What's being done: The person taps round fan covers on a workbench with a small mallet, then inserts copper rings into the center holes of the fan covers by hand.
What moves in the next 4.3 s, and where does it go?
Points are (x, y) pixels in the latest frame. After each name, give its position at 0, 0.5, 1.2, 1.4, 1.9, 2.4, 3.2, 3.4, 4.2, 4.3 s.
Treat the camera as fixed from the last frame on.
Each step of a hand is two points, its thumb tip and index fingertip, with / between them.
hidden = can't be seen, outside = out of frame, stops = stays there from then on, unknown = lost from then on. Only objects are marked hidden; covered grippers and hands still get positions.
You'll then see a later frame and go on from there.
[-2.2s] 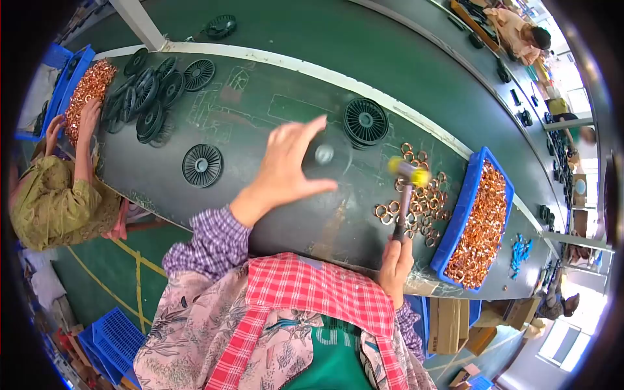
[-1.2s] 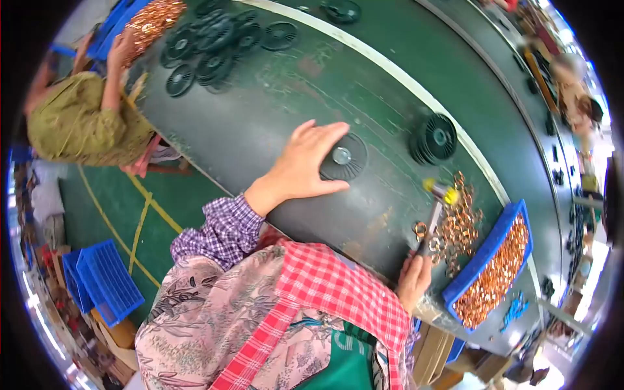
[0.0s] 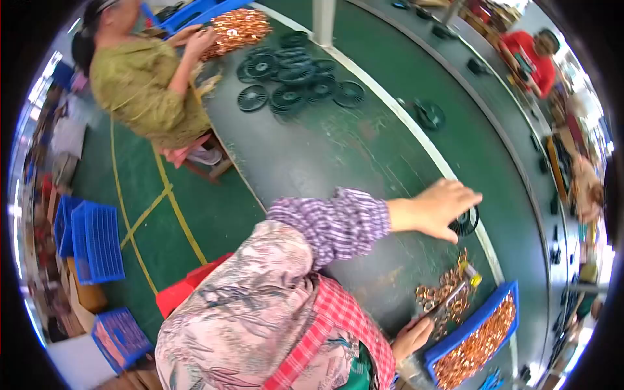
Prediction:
small yellow-headed mallet: (447, 300) (387, 282) stops
stack of green fan covers: (463, 220) (467, 220) (508, 202) (510, 210) (501, 210) (533, 297) stops
loose pile of green fan covers: (294, 78) (294, 78) (294, 78) (294, 78) (294, 78) (294, 78) (326, 117) (334, 127) (379, 164) (379, 164)
left hand: (453, 239)/(479, 198) (448, 236)/(464, 204) (495, 179)/(495, 195) (505, 195)/(492, 201) (459, 195)/(463, 183) (275, 46)/(267, 36) (327, 106)/(322, 86) (328, 115)/(327, 93) (394, 188)/(420, 165) (395, 200)/(419, 175)
right hand: (423, 319)/(423, 318) (400, 312)/(414, 303) (490, 205)/(505, 212) (501, 212)/(513, 216) (500, 224)/(521, 221) (371, 91)/(383, 75) (340, 116)/(358, 98) (361, 134)/(383, 115) outside outside

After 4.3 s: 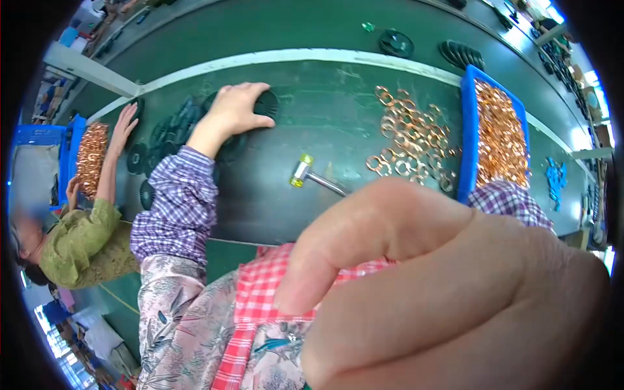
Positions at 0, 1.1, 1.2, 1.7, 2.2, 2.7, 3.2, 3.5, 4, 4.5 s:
round green fan cover: (261, 105) (285, 143) (301, 154) (331, 140) (336, 141) (340, 135) (338, 139) (338, 153) (338, 160) (341, 149)
copper ring: hidden (377, 162) (377, 162) (344, 132) (331, 134) (335, 128) (335, 132) (331, 147) (331, 159) (326, 148)
left hand: (269, 125)/(267, 86) (268, 129)/(278, 126) (287, 140)/(296, 136) (314, 141)/(322, 124) (322, 146)/(328, 128) (328, 150)/(325, 129) (325, 150)/(327, 134) (326, 162)/(328, 143) (326, 163)/(329, 148) (320, 152)/(320, 135)
right hand: (496, 265)/(485, 268) (390, 183)/(392, 179) (381, 171)/(382, 166) (351, 147)/(348, 137) (336, 148)/(334, 139) (337, 143)/(342, 138) (337, 146)/(337, 137) (342, 169)/(333, 153) (336, 161)/(337, 144) (345, 150)/(337, 135)

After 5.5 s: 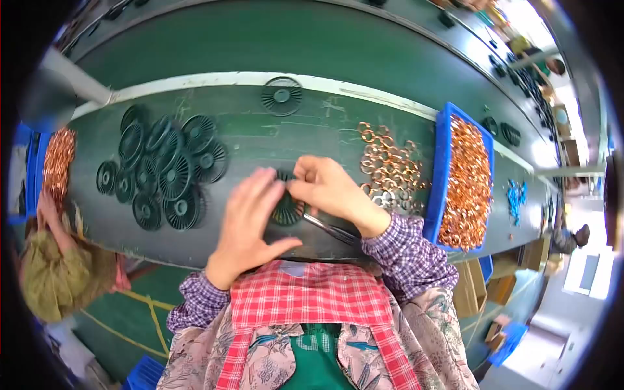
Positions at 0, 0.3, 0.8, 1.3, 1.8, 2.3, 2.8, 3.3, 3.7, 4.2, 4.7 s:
round green fan cover: (285, 201) (293, 185) (301, 174) (302, 174) (301, 177) (298, 176) (299, 180) (300, 186) (308, 113) (288, 109) (272, 107)
round green fan cover: hidden hidden hidden hidden hidden hidden hidden (173, 176) (173, 176) (173, 176) (196, 169)
copper ring: hidden (370, 137) (326, 165) (310, 180) (307, 183) (303, 180) (304, 183) (302, 195) (306, 119) hidden hidden
left hand: (289, 226)/(280, 182) (295, 194)/(288, 176) (289, 181)/(297, 164) (296, 191)/(297, 168) (300, 201)/(298, 175) (293, 194)/(295, 174) (296, 202)/(294, 182) (298, 199)/(297, 182) (270, 177)/(270, 161) (279, 203)/(281, 194) (269, 191)/(260, 165)
right hand: (289, 186)/(298, 188) (368, 148)/(371, 144) (331, 176)/(332, 171) (310, 191)/(310, 184) (309, 195)/(309, 189) (303, 190)/(306, 186) (311, 205)/(303, 193) (302, 192)/(301, 173) (309, 117)/(313, 110) (225, 156)/(219, 129) (199, 195)/(193, 135)

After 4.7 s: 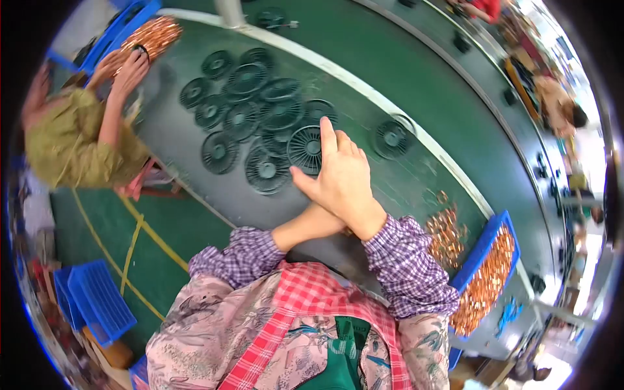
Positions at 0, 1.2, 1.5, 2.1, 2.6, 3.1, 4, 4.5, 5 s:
round green fan cover: (311, 149) (368, 202) (380, 193) (388, 198) (383, 198) (390, 190) (385, 196) (386, 193) (384, 200)
copper ring: hidden (419, 202) (415, 196) (395, 205) (389, 205) (396, 194) (388, 203) (389, 199) (397, 206)
left hand: (361, 207)/(363, 182) (364, 191)/(372, 189) (373, 193)/(382, 180) (381, 211)/(387, 195) (376, 213)/(382, 196) (381, 210)/(390, 189) (383, 206)/(385, 193) (383, 200)/(387, 192) (377, 205)/(385, 194)
right hand: (299, 172)/(329, 120) (426, 201)/(430, 197) (414, 201)/(419, 199) (388, 216)/(395, 211) (385, 215)/(392, 214) (391, 201)/(397, 203) (417, 208)/(429, 191) (404, 208)/(423, 197) (392, 215)/(401, 213)

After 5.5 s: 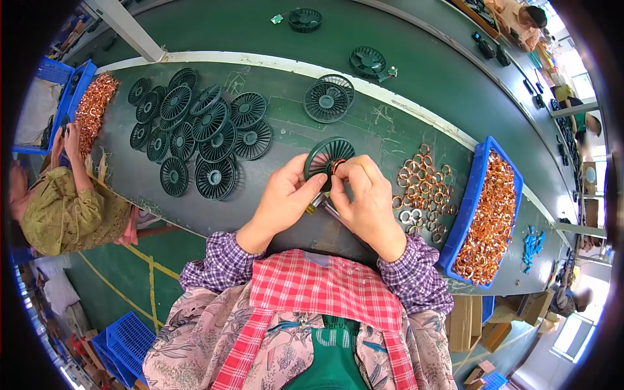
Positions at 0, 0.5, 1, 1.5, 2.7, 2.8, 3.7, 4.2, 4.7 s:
round green fan cover: (330, 164) (329, 161) (327, 159) (322, 167) (377, 114) (391, 103) (373, 116) stops
round green fan cover: hidden hidden hidden hidden hidden hidden (319, 173) (338, 199) (314, 174)
copper ring: (337, 168) (333, 166) (332, 163) (322, 172) hidden hidden hidden hidden hidden
copper ring: hidden hidden hidden hidden hidden hidden hidden (409, 175) (369, 175)
left hand: (323, 177)/(328, 158) (321, 175)/(324, 159) (320, 176)/(320, 154) (317, 180)/(316, 157) (272, 141)/(259, 116) (216, 108)/(188, 91) (310, 198)/(329, 188) (326, 189)/(333, 188) (299, 164)/(309, 159)
right hand: (338, 179)/(340, 173) (333, 179)/(335, 173) (331, 173)/(332, 168) (353, 174)/(350, 158) (374, 122)/(375, 110) (389, 114)/(392, 103) (331, 157)/(319, 149) (400, 182)/(406, 178) (378, 175)/(379, 174)

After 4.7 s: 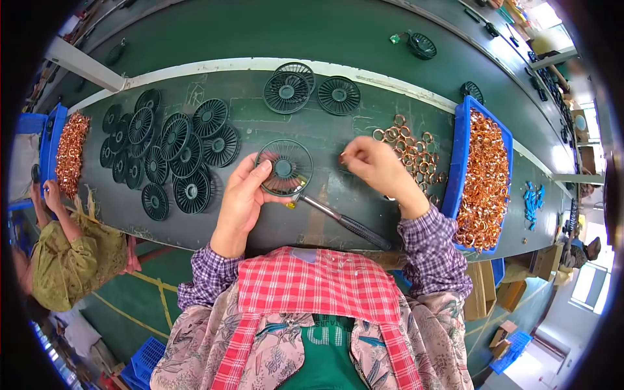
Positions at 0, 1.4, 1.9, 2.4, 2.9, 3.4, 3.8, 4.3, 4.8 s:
round green fan cover: (284, 168) (298, 155) (302, 149) (303, 157) (311, 164) (341, 86) (334, 91) stops
round green fan cover: hidden (175, 138) (175, 138) (175, 138) (175, 138) (175, 138) (173, 136) (317, 178) (312, 171)
copper ring: (342, 158) (300, 159) (311, 149) (304, 159) (310, 171) hidden hidden hidden hidden
left hand: (265, 161)/(276, 154) (289, 164)/(289, 149) (299, 174)/(294, 148) (298, 178)/(296, 156) (305, 177)/(305, 159) (168, 138)/(142, 135) (188, 140)/(155, 132) (311, 187)/(306, 149) (305, 175)/(308, 165)
right hand: (352, 156)/(353, 155) (300, 168)/(306, 165) (309, 157)/(311, 158) (309, 172)/(305, 163) (315, 172)/(316, 150) (347, 97)/(341, 82) (338, 116)/(338, 95) (334, 176)/(326, 165) (403, 134)/(405, 134)

